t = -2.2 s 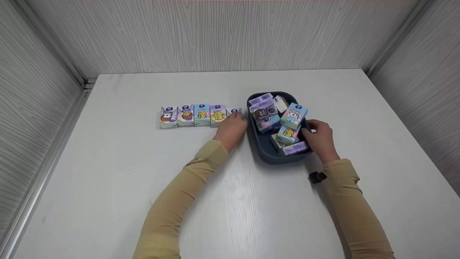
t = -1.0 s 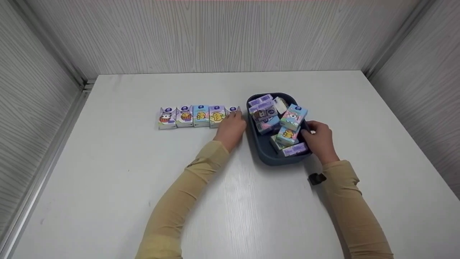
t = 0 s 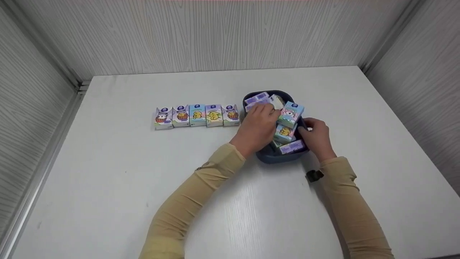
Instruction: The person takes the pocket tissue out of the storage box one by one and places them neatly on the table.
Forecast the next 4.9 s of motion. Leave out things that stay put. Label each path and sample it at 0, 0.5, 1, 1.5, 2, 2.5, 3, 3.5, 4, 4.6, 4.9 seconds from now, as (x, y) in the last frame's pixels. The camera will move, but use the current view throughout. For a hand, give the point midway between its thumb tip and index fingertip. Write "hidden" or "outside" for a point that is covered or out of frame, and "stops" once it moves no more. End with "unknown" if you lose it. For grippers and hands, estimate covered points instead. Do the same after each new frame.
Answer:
blue tissue pack with white cat: (290, 114) (291, 114) (291, 115) (287, 123) (286, 123) (281, 123) (263, 118) (217, 146) (190, 151) (168, 146) (164, 142)
left hand: (273, 113) (285, 125) (282, 124) (286, 129) (280, 122) (273, 121) (258, 121) (219, 147) (191, 151) (164, 146) (163, 144)

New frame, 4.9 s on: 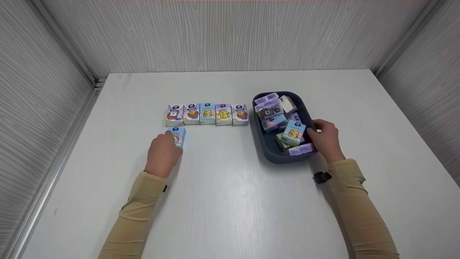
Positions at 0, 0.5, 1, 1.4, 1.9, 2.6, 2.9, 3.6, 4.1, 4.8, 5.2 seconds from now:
left hand: (173, 140) (174, 140) (174, 137) (189, 136) (253, 141) (289, 136) (288, 131) (293, 139) (291, 141) (289, 125) (282, 122)

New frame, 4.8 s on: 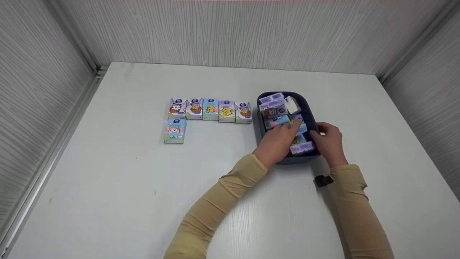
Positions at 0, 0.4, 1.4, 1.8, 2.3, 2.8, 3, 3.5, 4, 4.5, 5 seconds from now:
blue tissue pack with yellow chick: (297, 129) (294, 128) (268, 138) (241, 143) (230, 146) (218, 140) (211, 137) (196, 131) stops
left hand: (293, 126) (286, 123) (263, 136) (240, 140) (233, 148) (222, 146) (216, 143) (205, 136) (202, 135) (204, 136) (246, 137)

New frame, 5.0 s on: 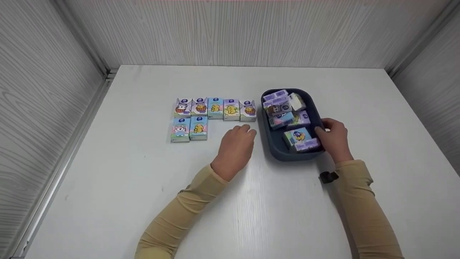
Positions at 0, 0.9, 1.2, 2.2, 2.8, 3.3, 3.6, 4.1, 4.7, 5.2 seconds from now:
purple tissue pack with basket cartoon: (307, 145) (308, 145) (307, 143) (301, 135) (295, 125) (265, 123) (248, 125) (228, 130) (223, 133) (218, 129)
left hand: (250, 134) (302, 147) (298, 147) (288, 130) (283, 120) (256, 120) (240, 120) (220, 124) (222, 133) (222, 135)

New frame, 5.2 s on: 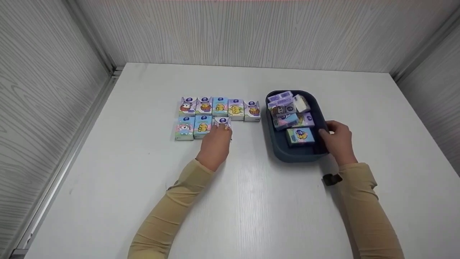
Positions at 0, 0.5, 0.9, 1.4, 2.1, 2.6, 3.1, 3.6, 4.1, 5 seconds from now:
purple tissue pack with white cat: (282, 109) (282, 109) (282, 109) (282, 109) (283, 109) (284, 109) (280, 109) (264, 106) (255, 124) (247, 135)
left hand: (226, 135) (226, 133) (243, 126) (266, 106) (275, 104) (277, 104) (274, 100) (258, 98) (252, 115) (260, 141)

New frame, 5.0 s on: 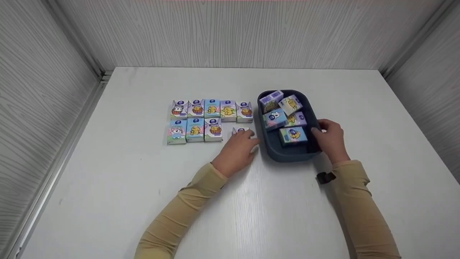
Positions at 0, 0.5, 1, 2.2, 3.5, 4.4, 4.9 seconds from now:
purple tissue pack with white cat: (240, 137) (233, 132) stops
blue tissue pack with white cat: (275, 119) (275, 119) (275, 119) (275, 119) (275, 115) (283, 110) (264, 102)
left hand: (253, 142) (241, 137) (236, 135) (283, 128) (279, 109) (273, 97) (253, 89)

